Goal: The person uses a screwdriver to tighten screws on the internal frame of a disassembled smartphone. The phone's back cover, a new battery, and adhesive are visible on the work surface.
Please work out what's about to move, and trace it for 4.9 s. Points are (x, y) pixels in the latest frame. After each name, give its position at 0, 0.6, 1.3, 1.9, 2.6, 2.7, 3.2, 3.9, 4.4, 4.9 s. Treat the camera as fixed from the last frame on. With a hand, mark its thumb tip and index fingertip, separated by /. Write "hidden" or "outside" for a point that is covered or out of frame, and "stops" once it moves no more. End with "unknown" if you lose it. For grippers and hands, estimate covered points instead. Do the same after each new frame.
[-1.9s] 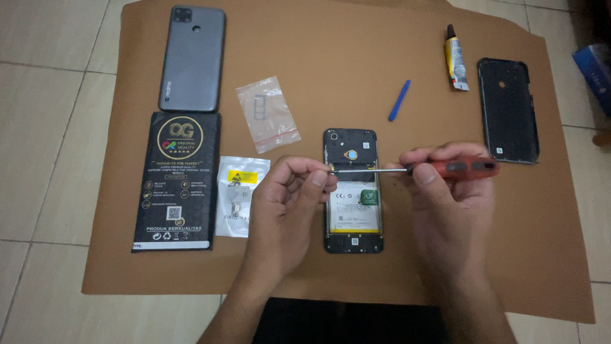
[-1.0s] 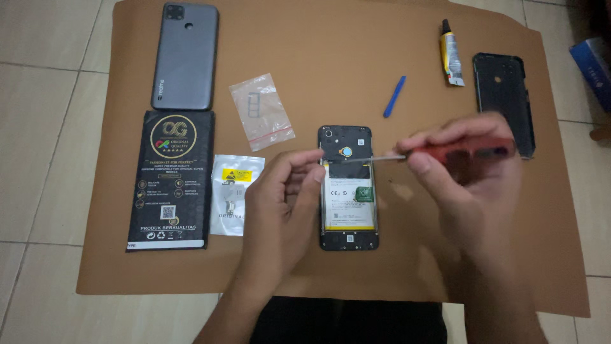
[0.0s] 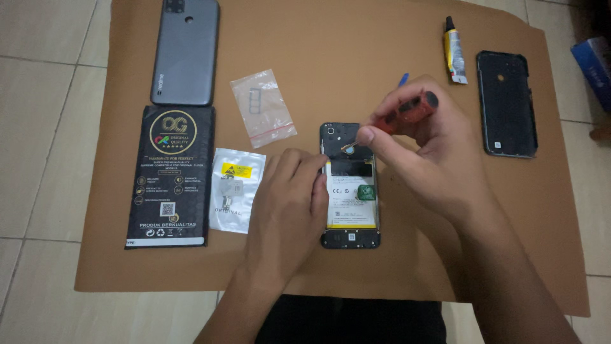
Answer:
red-handled screwdriver: (391, 121) (390, 120) (379, 119) (351, 118) (349, 112) (348, 109) (345, 106) (344, 111) (341, 113) (343, 106)
left hand: (324, 179)/(325, 158) (323, 178)/(323, 159) (324, 178)/(326, 160) (342, 156)/(333, 141) (343, 142)/(331, 141) (341, 143)/(333, 138) (340, 142)/(329, 137) (338, 143)/(329, 140) (338, 143)/(328, 140) (341, 144)/(335, 139)
right hand: (368, 134)/(383, 111) (365, 132)/(381, 109) (355, 134)/(369, 115) (326, 139)/(349, 115) (336, 132)/(341, 98) (343, 130)/(334, 95) (357, 128)/(339, 89) (344, 136)/(343, 100) (342, 134)/(343, 103) (345, 128)/(341, 100)

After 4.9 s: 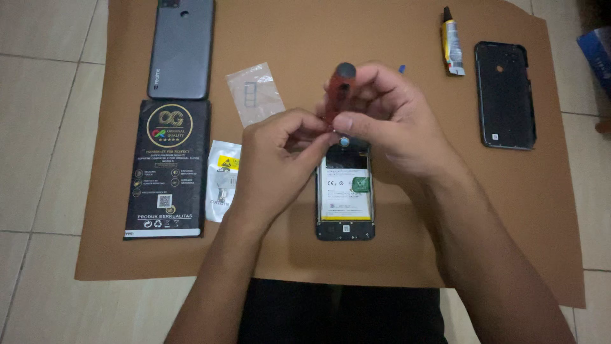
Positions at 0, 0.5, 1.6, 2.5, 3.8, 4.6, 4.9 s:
red-handled screwdriver: (337, 97) (341, 99) (340, 110) (338, 108) (342, 114) (343, 107) (348, 112)
right hand: (339, 120)/(335, 92) (343, 117)/(333, 86) (341, 132)/(346, 102) (350, 122)/(338, 99) (342, 137)/(341, 105) (348, 127)/(335, 100) (343, 136)/(347, 105)

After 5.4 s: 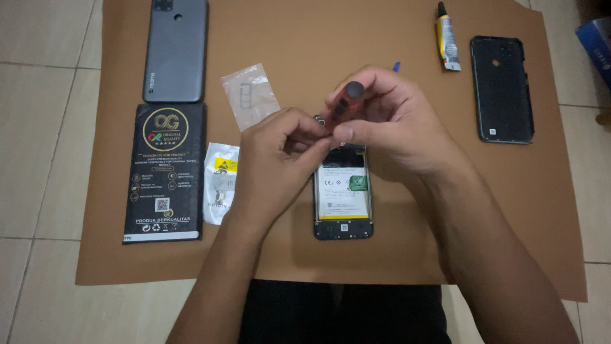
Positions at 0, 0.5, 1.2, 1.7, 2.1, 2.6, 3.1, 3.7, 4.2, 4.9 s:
red-handled screwdriver: (341, 109) (335, 107) (334, 110) (339, 104) (337, 104) (354, 106) (345, 102) (349, 102) (352, 96) (480, 142)
left hand: (332, 139)/(321, 135) (332, 138)/(321, 135) (334, 137)/(323, 127) (333, 137)/(326, 133) (332, 138)/(323, 135) (333, 138)/(329, 133) (336, 135)/(327, 134) (335, 136)/(326, 136) (330, 137)/(328, 131) (345, 153)/(344, 140)
right hand: (341, 132)/(343, 102) (340, 129)/(332, 99) (345, 120)/(337, 96) (344, 119)/(336, 93) (347, 130)/(338, 93) (334, 134)/(342, 103) (334, 130)/(343, 99) (334, 130)/(339, 101) (334, 123)/(347, 95) (505, 125)/(505, 128)

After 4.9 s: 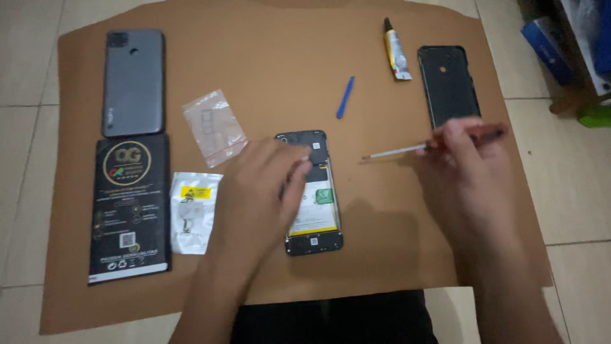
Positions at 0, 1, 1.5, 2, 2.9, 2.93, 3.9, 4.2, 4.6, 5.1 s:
red-handled screwdriver: (435, 143) (433, 117) (395, 79) (382, 85) stops
left hand: (304, 168)/(302, 155) (289, 136)/(302, 121) (312, 122)/(310, 94) (308, 112)/(312, 102) (296, 107)/(294, 87) (296, 106)/(293, 86) (301, 111)/(293, 86) (300, 111)/(294, 86) (298, 109)/(294, 88) (298, 108)/(295, 93)
right hand: (455, 126)/(457, 128) (460, 95)/(454, 102) (418, 50)/(403, 69) (404, 61)/(391, 71) (401, 66)/(392, 73) (402, 65)/(393, 72) (406, 62)/(396, 71) (407, 63)/(396, 70) (402, 67)/(398, 69) (386, 79)/(391, 72)

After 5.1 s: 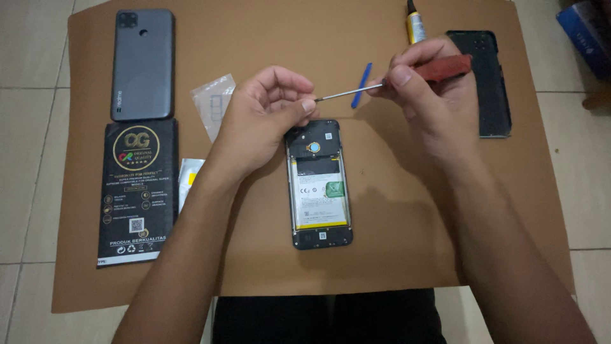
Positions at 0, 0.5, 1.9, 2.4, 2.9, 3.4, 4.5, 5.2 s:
red-handled screwdriver: (397, 81) (399, 82) (395, 83) (384, 91) (378, 90) (379, 91) (383, 86) (407, 87)
left hand: (310, 103)/(308, 87) (310, 99)/(309, 91) (306, 98)/(308, 86) (295, 90)/(294, 81) (286, 86)/(282, 76) (288, 86)/(283, 77) (293, 86)/(285, 76) (302, 97)/(300, 94)
right hand: (401, 73)/(407, 66) (403, 75)/(409, 67) (401, 76)/(408, 70) (377, 91)/(391, 85) (373, 93)/(386, 86) (374, 92)/(387, 79) (383, 83)/(396, 71) (401, 71)/(416, 58)

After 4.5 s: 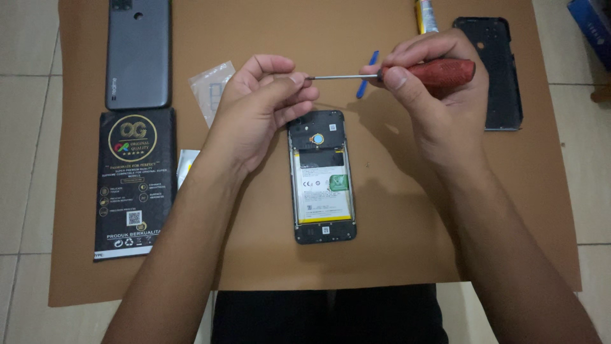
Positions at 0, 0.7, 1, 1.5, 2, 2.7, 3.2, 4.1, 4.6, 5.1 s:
red-handled screwdriver: (391, 75) (416, 77) (417, 78) (414, 76) (411, 77) (403, 77) (388, 69) (361, 71) (369, 62) (364, 63)
left hand: (296, 75)/(288, 65) (305, 86)/(304, 83) (320, 115)/(324, 107) (318, 119)/(331, 114) (320, 117)/(331, 114) (318, 118)/(331, 114) (321, 116)/(333, 111) (344, 112)/(337, 108) (342, 109)/(336, 102) (346, 109)/(338, 103)
right hand: (391, 72)/(405, 60) (409, 59)/(426, 46) (408, 61)/(423, 54) (403, 63)/(418, 56) (394, 63)/(411, 53) (374, 78)/(397, 70) (353, 78)/(378, 72) (346, 93)/(357, 58) (345, 90)/(357, 62) (348, 92)/(356, 67)

